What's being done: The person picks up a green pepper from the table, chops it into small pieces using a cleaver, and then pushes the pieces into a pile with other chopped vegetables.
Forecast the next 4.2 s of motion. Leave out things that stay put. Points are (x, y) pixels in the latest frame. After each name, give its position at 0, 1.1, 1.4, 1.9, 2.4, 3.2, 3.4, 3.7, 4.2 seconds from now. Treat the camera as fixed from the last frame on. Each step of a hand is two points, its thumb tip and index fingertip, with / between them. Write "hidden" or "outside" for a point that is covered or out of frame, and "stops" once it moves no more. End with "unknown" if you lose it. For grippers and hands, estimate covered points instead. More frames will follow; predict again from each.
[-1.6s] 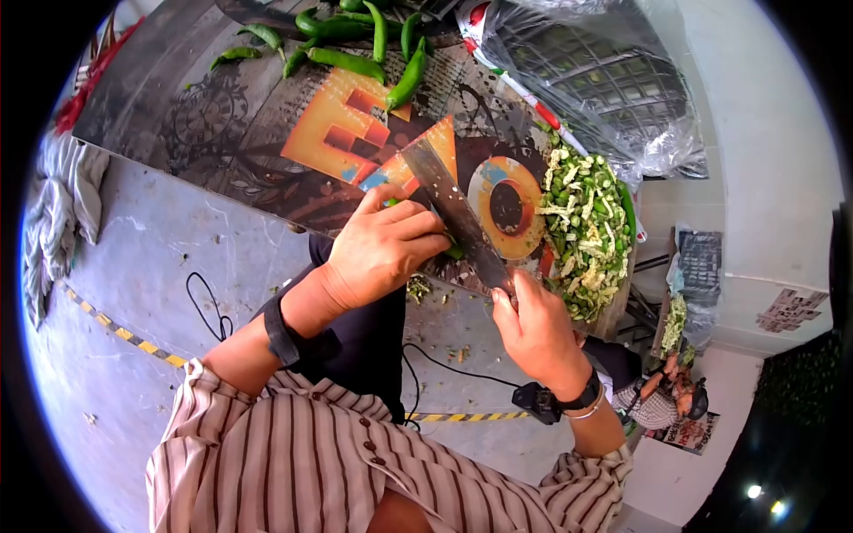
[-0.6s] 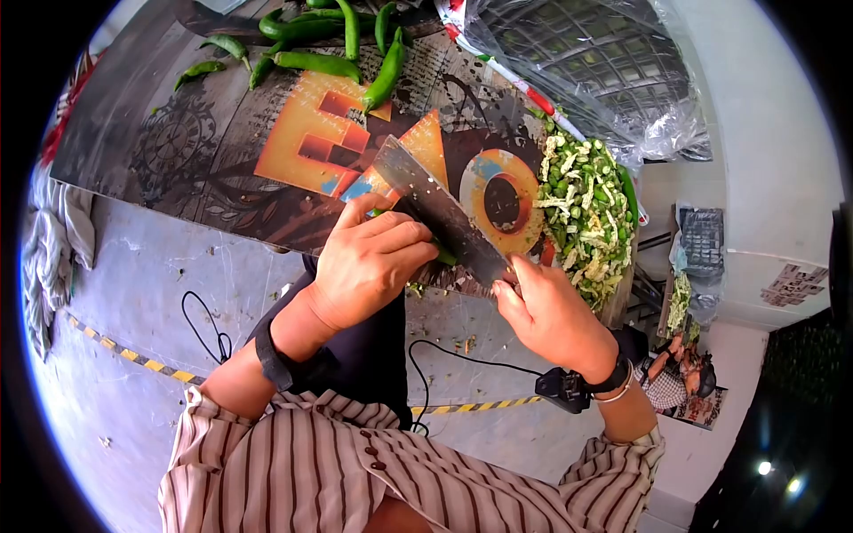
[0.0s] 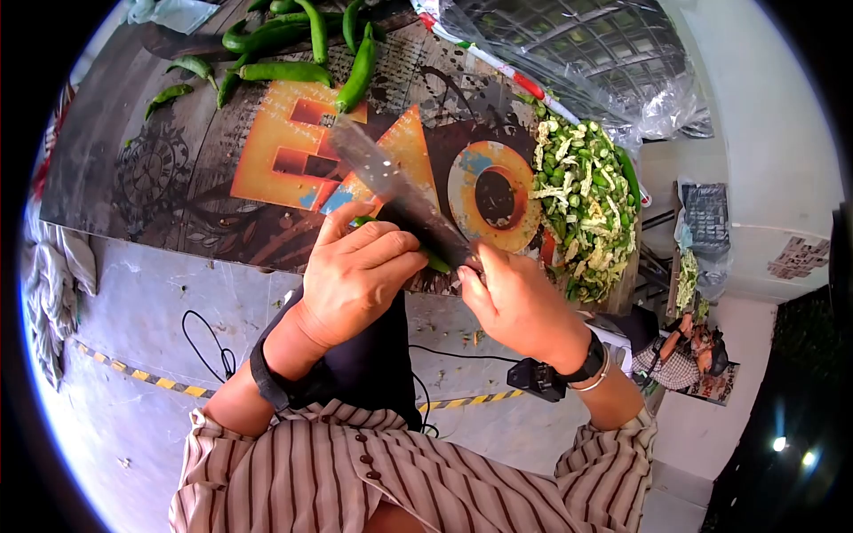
cleaver with dark red handle: (404, 196) (434, 211) (432, 211) (410, 184) (435, 206) (422, 206) (426, 209) (421, 206) (417, 210)
right hand: (459, 273)/(477, 269) (484, 301)/(502, 297) (487, 296)/(500, 289) (463, 268)/(481, 267) (485, 300)/(501, 295) (476, 293)/(489, 283) (479, 294)/(491, 287) (476, 287)/(492, 280) (472, 291)/(486, 283)

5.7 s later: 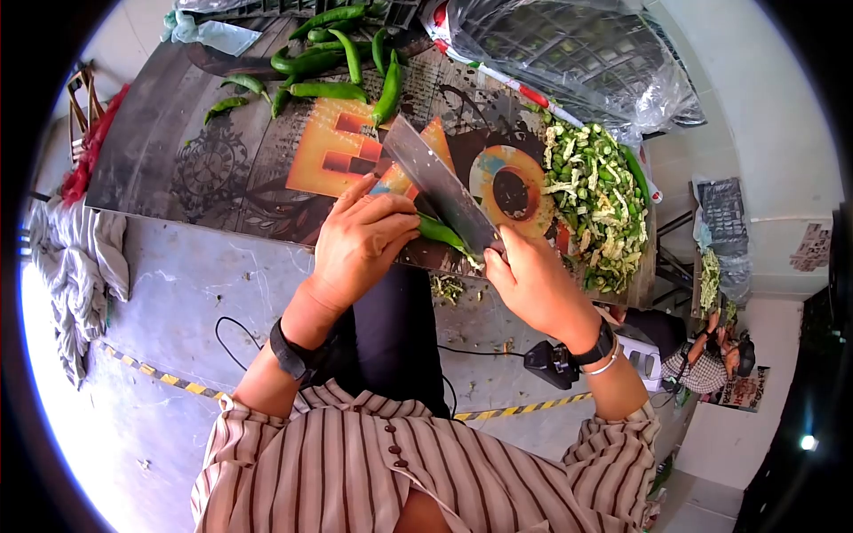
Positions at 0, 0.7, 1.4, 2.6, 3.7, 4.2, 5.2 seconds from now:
cleaver with dark red handle: (441, 187) (465, 179) (449, 162) (460, 158) (440, 187) (429, 171) (422, 185)
right hand: (487, 250)/(500, 252) (506, 254)/(516, 253) (492, 232)/(503, 231) (509, 234)/(521, 234) (493, 256)/(505, 248) (473, 236)/(488, 236) (481, 249)/(496, 245)

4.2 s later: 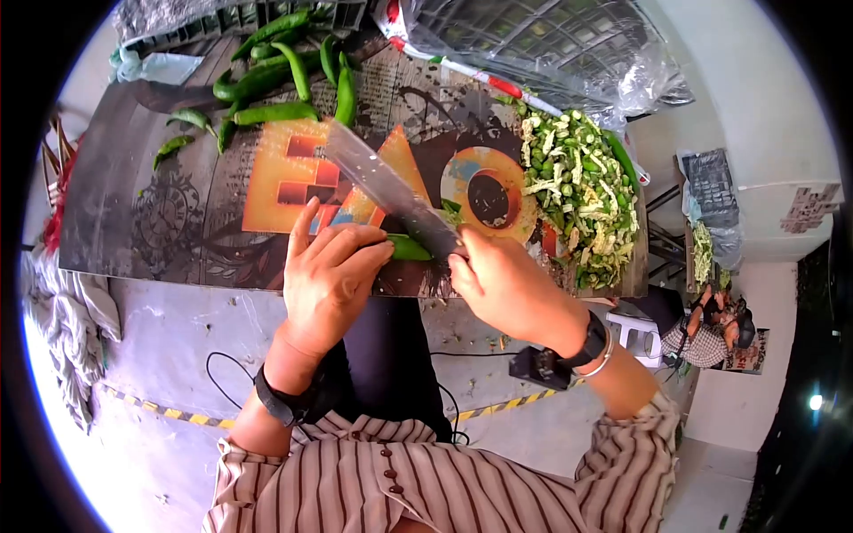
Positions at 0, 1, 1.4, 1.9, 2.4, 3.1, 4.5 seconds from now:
cleaver with dark red handle: (393, 192) (386, 210) (369, 193) (393, 194) (363, 201) (363, 213) (354, 209)
green pepper: (401, 248) (393, 248) (389, 245) (393, 244) (385, 244) (380, 248) (370, 248)
left hand: (378, 254)/(385, 247) (371, 259)/(375, 244) (363, 251)/(366, 241) (367, 249)/(369, 244) (366, 252)/(367, 247) (358, 254)/(365, 249) (349, 252)/(353, 247)
right hand: (450, 260)/(466, 257) (459, 276)/(475, 268) (437, 257)/(455, 251) (463, 266)/(480, 263) (432, 268)/(450, 260) (438, 276)/(457, 270) (429, 272)/(449, 268)

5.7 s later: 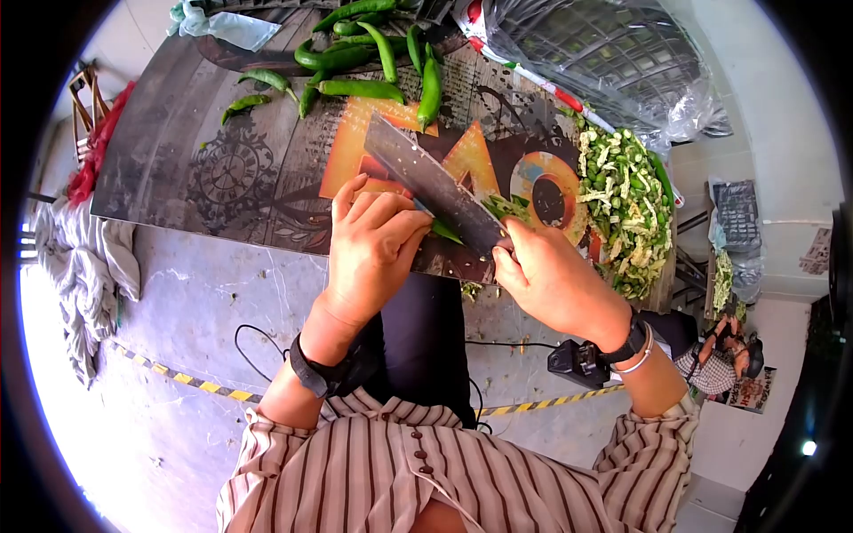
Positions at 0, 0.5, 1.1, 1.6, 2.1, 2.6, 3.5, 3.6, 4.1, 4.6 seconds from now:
cleaver with dark red handle: (435, 185) (424, 149) (423, 186) (554, 166) (559, 282) (539, 272) (541, 264) (556, 265) (576, 268) (574, 269)
small bunch of green pepper slices: (507, 208) (507, 208) (507, 208) (507, 208) (516, 233) (532, 225) (525, 211) (514, 211) (522, 217) (527, 209)
left hand: (421, 226)/(423, 220) (419, 227)/(422, 224) (421, 229)/(424, 226) (421, 228)/(424, 225) (441, 225)/(471, 178) (479, 225)/(511, 183) (486, 198)/(509, 185) (476, 190)/(506, 180) (474, 201)/(507, 197) (510, 227)/(519, 219)
right hand: (496, 253)/(512, 250) (478, 215)/(491, 214) (479, 250)/(496, 247) (555, 252)/(556, 255) (555, 327)/(550, 337) (534, 320)/(529, 327) (534, 316)/(533, 327) (547, 318)/(545, 327) (566, 321)/(562, 330) unknown

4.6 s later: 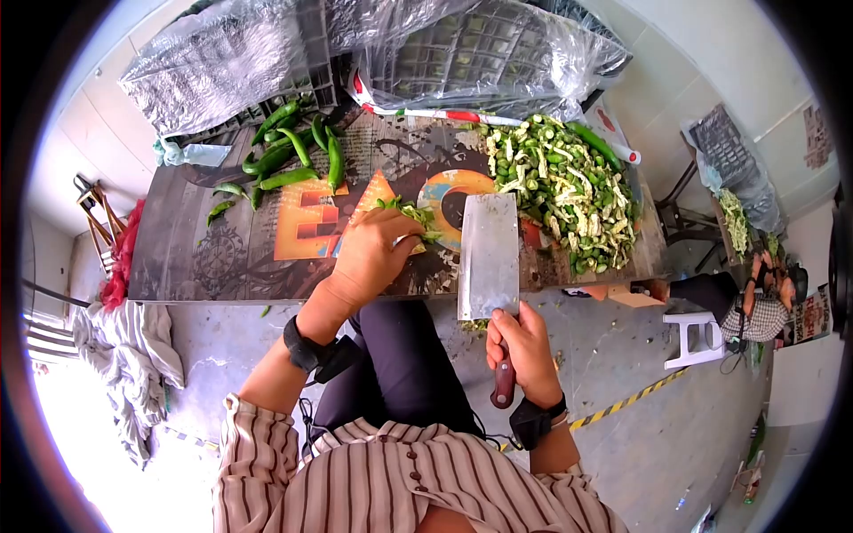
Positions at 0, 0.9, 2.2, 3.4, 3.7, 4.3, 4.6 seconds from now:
cleaver with dark red handle: (492, 258) (491, 262) (405, 238) (356, 215) (435, 162) (477, 264) (446, 259)
left hand: (413, 242)/(418, 233) (398, 244)/(412, 236) (389, 269)/(392, 262) (390, 268)/(391, 261) (391, 266)/(393, 259) (386, 242)/(376, 183) (396, 238)/(398, 184)

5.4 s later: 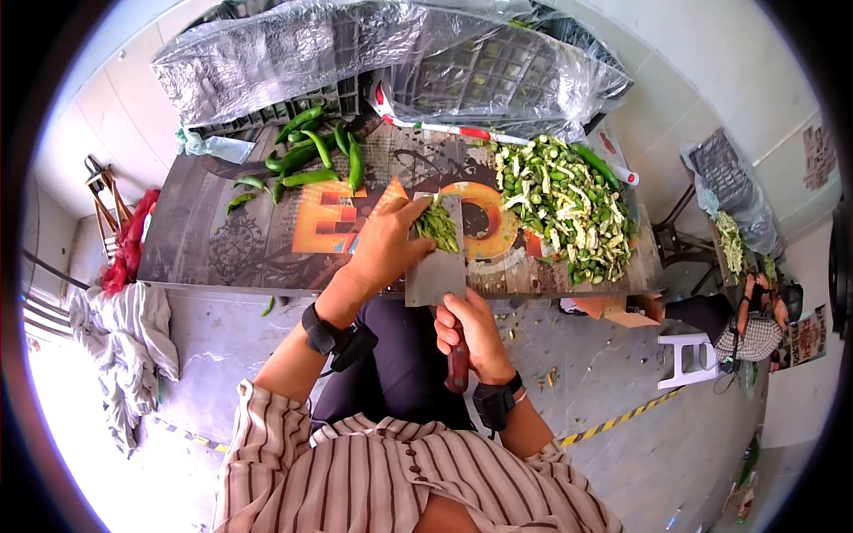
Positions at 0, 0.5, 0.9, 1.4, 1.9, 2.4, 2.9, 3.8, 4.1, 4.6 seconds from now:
cleaver with dark red handle: (437, 261) (448, 263) (458, 269) (507, 282) (617, 178) (636, 107) (572, 245) (571, 293) (549, 289) (540, 293)
small bunch of green pepper slices: (436, 224) (446, 227) (456, 236) (505, 240) (616, 145) hidden hidden hidden hidden hidden
green pepper: (356, 164) (356, 164) (356, 164) (356, 164) (356, 164) (356, 164) (356, 164) (376, 169) (392, 208) (388, 225)
left hand: (427, 244)/(425, 199) (398, 255)/(389, 211) (359, 250)/(353, 218) (351, 246)/(347, 219) (350, 246)/(347, 223) (351, 246)/(348, 222) (353, 252)/(352, 225) (359, 195)/(357, 158) (374, 237)/(380, 202) (383, 240)/(398, 220)
right hand: (448, 294)/(444, 299) (461, 298)/(457, 303) (470, 312)/(465, 317) (522, 320)/(517, 336) (637, 210)/(625, 227) (641, 128)/(636, 135) (581, 294)/(578, 307) (572, 339)/(568, 352) (552, 339)/(550, 343) (541, 344)/(539, 350)

